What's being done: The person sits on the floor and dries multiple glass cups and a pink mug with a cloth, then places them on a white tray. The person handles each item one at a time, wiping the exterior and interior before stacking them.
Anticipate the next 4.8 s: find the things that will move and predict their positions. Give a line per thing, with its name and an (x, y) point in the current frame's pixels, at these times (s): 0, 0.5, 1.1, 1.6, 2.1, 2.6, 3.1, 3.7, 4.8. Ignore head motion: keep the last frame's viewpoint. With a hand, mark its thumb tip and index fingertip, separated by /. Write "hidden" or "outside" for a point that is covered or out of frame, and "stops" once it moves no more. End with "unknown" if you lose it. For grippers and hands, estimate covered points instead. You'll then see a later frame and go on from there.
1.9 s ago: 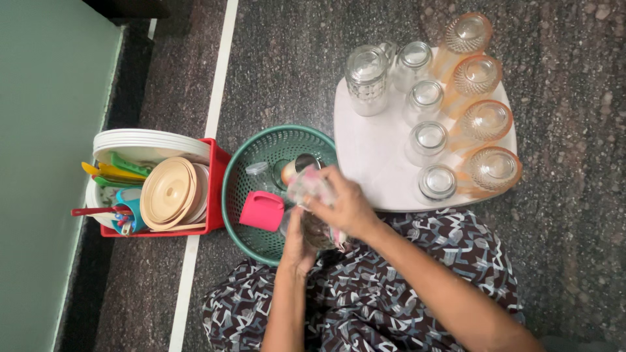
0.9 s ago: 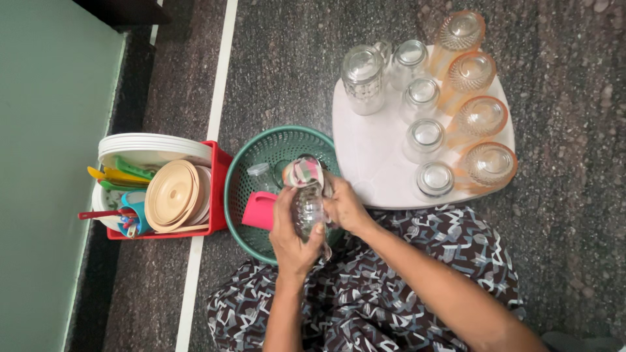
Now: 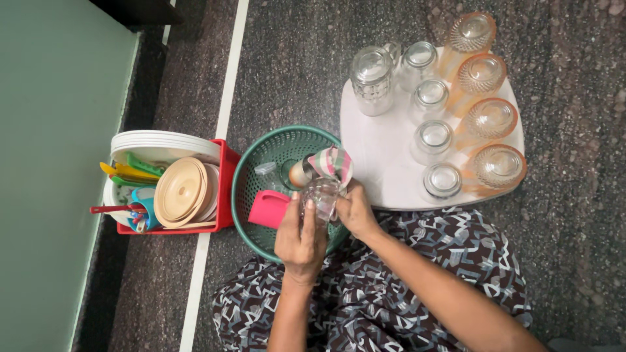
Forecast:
pink and white striped cloth: (333, 166) (308, 197) (290, 222) (291, 219) (294, 216) (293, 213) (294, 214) (304, 233) (319, 187)
patterned glass bowl: (321, 198) (310, 209) (357, 152) (374, 147) (370, 144) (374, 152) (381, 144) stops
left hand: (315, 214)/(308, 199) (295, 223)/(293, 200) (336, 152)/(339, 128) (355, 136)/(349, 129) (366, 181)/(374, 166) (346, 143)/(352, 137) (390, 156)/(360, 126) (293, 211)/(290, 202) (291, 203)/(299, 205)
right hand: (329, 195)/(324, 185) (318, 207)/(320, 187) (296, 251)/(297, 238) (294, 238)/(298, 231) (287, 231)/(287, 218) (291, 232)/(309, 238) (292, 229)/(290, 216) (297, 233)/(299, 212) (310, 186)/(316, 168)

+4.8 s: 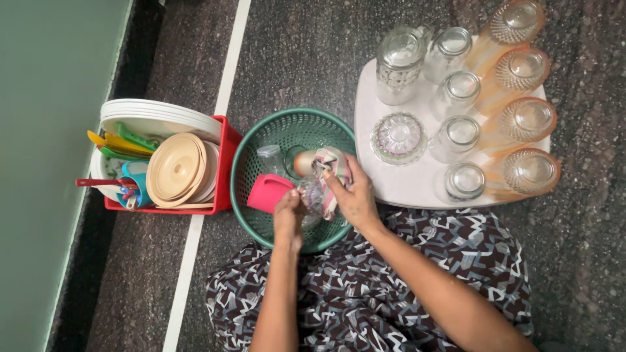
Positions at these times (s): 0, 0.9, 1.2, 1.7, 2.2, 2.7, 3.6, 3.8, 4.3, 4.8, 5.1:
pink and white striped cloth: (333, 174) (341, 202) (309, 226) (307, 214) (302, 222) (318, 215) (305, 234) (295, 216) (290, 220) (292, 224) (292, 226)
patterned glass bowl: (314, 196) (317, 196) (295, 229) (299, 208) (308, 226) (307, 214) (294, 165) (385, 134) (405, 126) stops
left hand: (297, 188)/(305, 190) (318, 219)/(321, 219) (271, 206)/(278, 210) (282, 194)/(296, 186) (289, 203)/(306, 199) (293, 205)/(299, 189) (308, 163)/(285, 142) (409, 144)/(379, 104) (432, 141)/(413, 103) (408, 161)/(383, 103) (409, 158)/(389, 102)
right hand: (324, 173)/(330, 153) (340, 179)/(325, 181) (302, 216)/(297, 221) (303, 224)/(294, 217) (304, 233)/(303, 214) (310, 219)/(302, 208) (303, 222)/(298, 217) (300, 227)/(300, 219) (300, 223)/(293, 210) (300, 231)/(305, 223) (299, 236)/(302, 226)

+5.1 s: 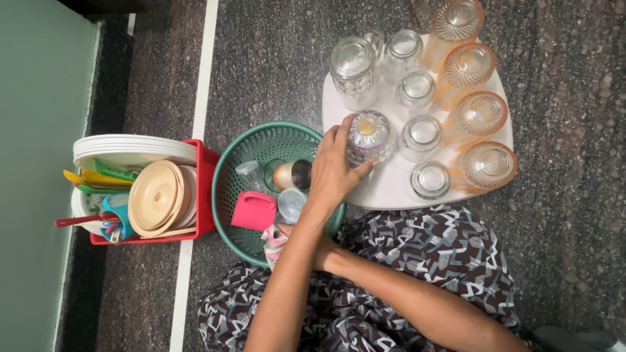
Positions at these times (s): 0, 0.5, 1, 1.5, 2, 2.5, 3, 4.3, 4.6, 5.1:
pink and white striped cloth: (274, 243) (273, 242) (297, 194) (297, 202) (298, 199) (297, 197) (280, 210) (313, 176) (303, 208) (272, 243)
patterned glass bowl: hidden hidden (286, 231) hidden hidden hidden (288, 234) (306, 206) (283, 205) (272, 246)
left hand: (375, 165)/(348, 113) (372, 162)/(342, 110) (259, 221)/(251, 212) (280, 233)/(277, 230) (309, 235)/(294, 229) (312, 226)/(293, 216) (263, 224)/(292, 214) (320, 237)/(316, 225) (298, 236)/(294, 216) (246, 222)/(253, 228)
right hand: (281, 253)/(283, 242) (281, 245)/(284, 239) (305, 196)/(300, 192) (307, 200)/(299, 191) (305, 199)/(297, 189) (306, 196)/(300, 190) (273, 250)/(280, 188) (330, 173)/(314, 169) (317, 203)/(304, 206) (280, 253)/(270, 240)

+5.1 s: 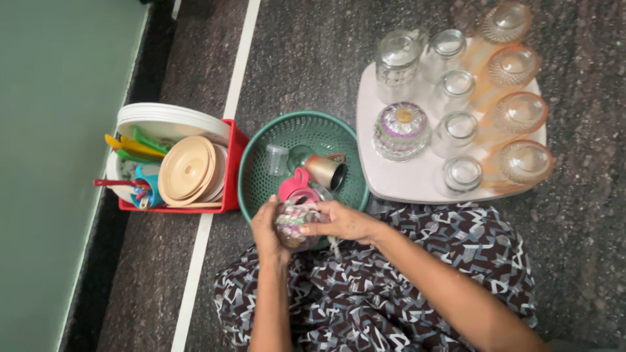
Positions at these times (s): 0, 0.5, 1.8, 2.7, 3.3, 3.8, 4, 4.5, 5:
pink and white striped cloth: (298, 221) (304, 220) (321, 195) (300, 212) (291, 214) (327, 181) stops
patterned glass bowl: (296, 226) (299, 218) (274, 191) (409, 116) stops
pink plastic mug: (296, 189) (296, 189) (296, 189) (296, 189) (296, 189) (296, 189) (298, 206) (299, 205) (275, 202)
left hand: (273, 199)/(280, 206) (280, 195)/(300, 189) (236, 182)/(267, 164) (436, 139)/(413, 86) (366, 132)/(353, 110) (282, 204)/(278, 196) (293, 205)/(284, 196) (302, 203)/(284, 196) (290, 206)/(252, 198)
right hand: (306, 231)/(296, 219) (303, 231)/(298, 218) (330, 191)/(320, 179) (313, 209)/(318, 215) (311, 219)/(317, 217) (337, 177)/(331, 166) (338, 179)/(331, 165) (337, 178)/(330, 167) (340, 174)/(335, 161)

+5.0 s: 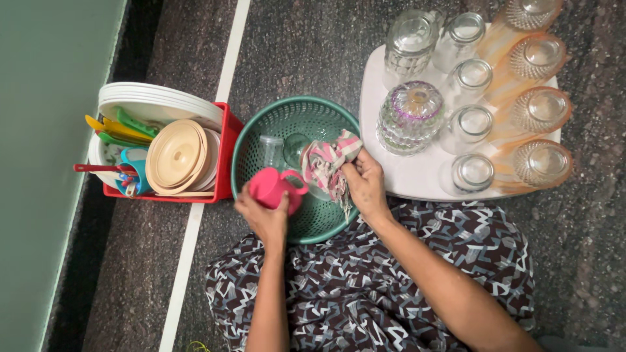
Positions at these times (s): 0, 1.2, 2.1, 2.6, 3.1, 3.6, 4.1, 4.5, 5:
pink and white striped cloth: (331, 166) (325, 163) (316, 162) (330, 170) (321, 193) (321, 191) (344, 176) (318, 192) (332, 193)
green-tinted glass teacup: (297, 150) (293, 142) (313, 173) (329, 188) (318, 191) (309, 196) (284, 169) (376, 38) (441, 27)
pink plastic mug: (275, 191) (292, 171) stops
left hand: (287, 192)/(247, 183) (284, 154)/(285, 159) (309, 186)/(310, 177) (315, 183)/(318, 190) (303, 173)/(307, 167) (292, 175)/(311, 178) (248, 158)/(273, 155) (400, 43)/(368, 9) (447, 63)/(439, 8)
right hand: (342, 161)/(337, 148) (338, 162)/(331, 146) (308, 188)/(320, 170) (344, 158)/(330, 161) (311, 207)/(309, 178) (307, 228)/(301, 193) (338, 166)/(335, 158) (309, 195)/(317, 189) (314, 197)/(314, 167)

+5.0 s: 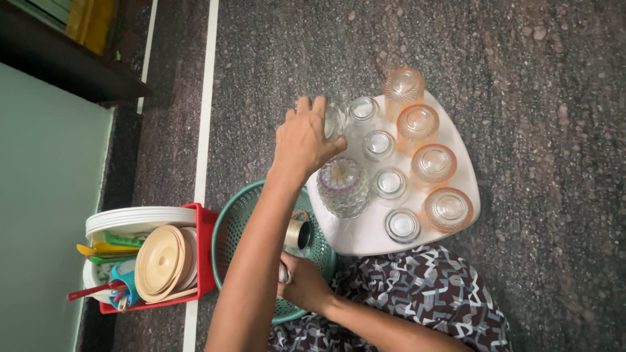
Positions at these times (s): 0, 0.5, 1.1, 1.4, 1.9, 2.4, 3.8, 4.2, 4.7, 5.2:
pink and white striped cloth: (284, 274) (285, 273) (277, 271) (274, 270) (268, 269) (270, 270) (287, 261) (276, 286) (323, 320) outside
green-tinted glass teacup: (324, 122) (323, 126) (363, 147) (374, 127) (377, 128) (386, 145) (357, 170) stops
pink plastic mug: (226, 275) (226, 275) (226, 275) (226, 275) (226, 275) (226, 275) (250, 265) (245, 291) outside outside
left hand: (342, 143)/(321, 106) (342, 149)/(318, 102) (383, 174)/(360, 124) (389, 141)/(374, 103) (349, 127)/(353, 128) (365, 134)/(363, 129) (273, 273)/(239, 249) (261, 287)/(246, 274) (274, 329)/(262, 298) outside/(282, 318)
right hand: (267, 283)/(264, 254) (266, 284)/(264, 254) (268, 276)/(271, 259) (270, 277)/(274, 256) (266, 282)/(269, 261) (262, 282)/(262, 258) (280, 262)/(288, 251) (276, 309)/(278, 274) (305, 345)/(293, 320) outside

